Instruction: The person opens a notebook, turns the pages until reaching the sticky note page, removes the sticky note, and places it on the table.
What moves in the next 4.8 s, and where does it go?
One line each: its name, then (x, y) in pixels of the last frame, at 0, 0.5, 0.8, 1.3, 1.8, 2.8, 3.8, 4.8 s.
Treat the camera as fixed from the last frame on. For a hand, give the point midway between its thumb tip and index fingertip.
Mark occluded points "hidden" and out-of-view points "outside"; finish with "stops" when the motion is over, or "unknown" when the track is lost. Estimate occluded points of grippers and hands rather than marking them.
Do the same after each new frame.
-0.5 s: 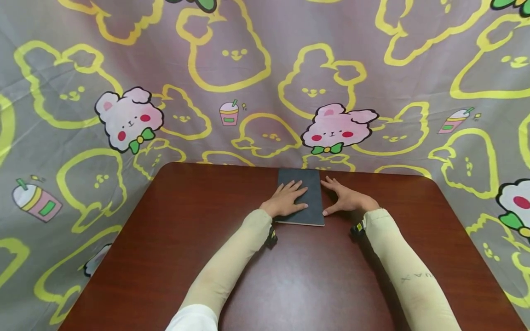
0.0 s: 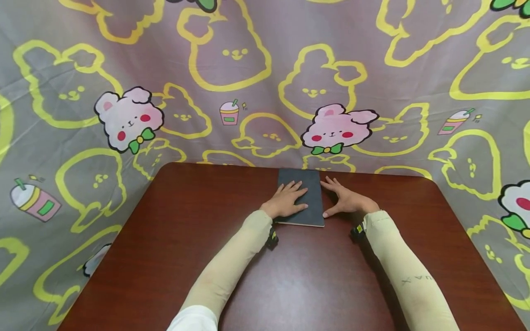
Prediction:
dark blue notebook with white pages: (300, 197) (300, 196) (299, 195) (298, 194) (299, 193) (295, 195) (282, 193) (278, 197)
left hand: (308, 198) (310, 195) (310, 193) (316, 185) (312, 174) (286, 167) (247, 174) (265, 194)
right hand: (321, 198) (322, 194) (322, 191) (318, 184) (309, 176) (311, 195) (313, 198) (312, 200)

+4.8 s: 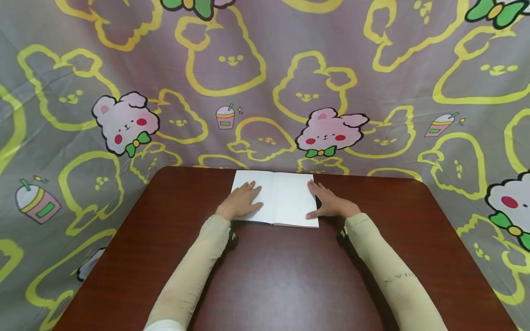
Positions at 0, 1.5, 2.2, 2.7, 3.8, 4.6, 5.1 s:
left hand: (261, 195) (266, 197) (277, 203) (289, 212) (289, 214) (281, 214) (276, 213)

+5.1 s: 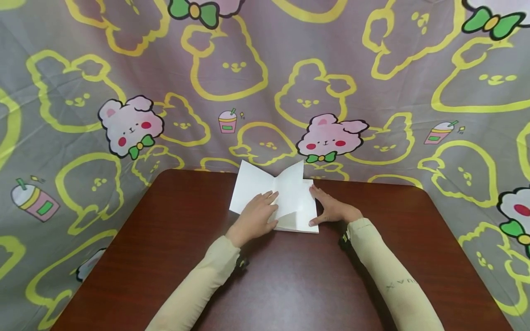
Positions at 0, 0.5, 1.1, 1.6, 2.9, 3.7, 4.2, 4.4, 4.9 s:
left hand: (277, 216) (271, 209) (262, 198) (248, 199) (227, 216) (251, 203) (267, 202) stops

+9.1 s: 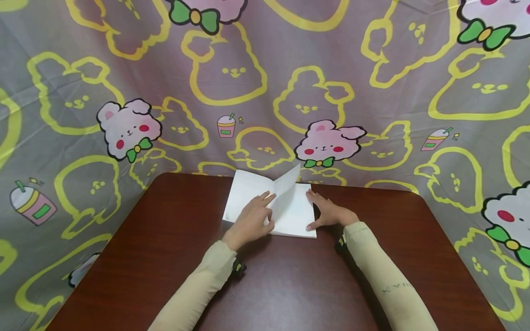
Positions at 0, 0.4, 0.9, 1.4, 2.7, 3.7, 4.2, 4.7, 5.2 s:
left hand: (268, 222) (265, 213) (260, 201) (254, 202) (224, 221) (232, 215) (258, 206) (269, 201) (266, 205)

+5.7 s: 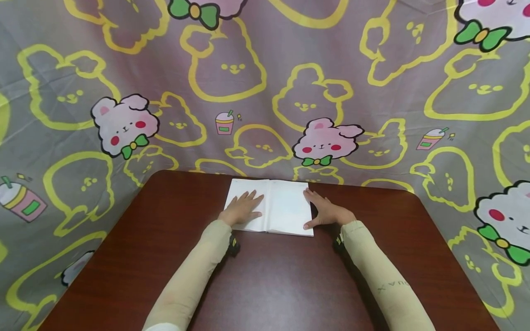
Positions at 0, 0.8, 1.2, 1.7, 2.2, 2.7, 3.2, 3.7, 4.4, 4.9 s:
left hand: (262, 204) (263, 205) (276, 215) (280, 223) (277, 227) (275, 228) (272, 225) (270, 219) (265, 212) (257, 201)

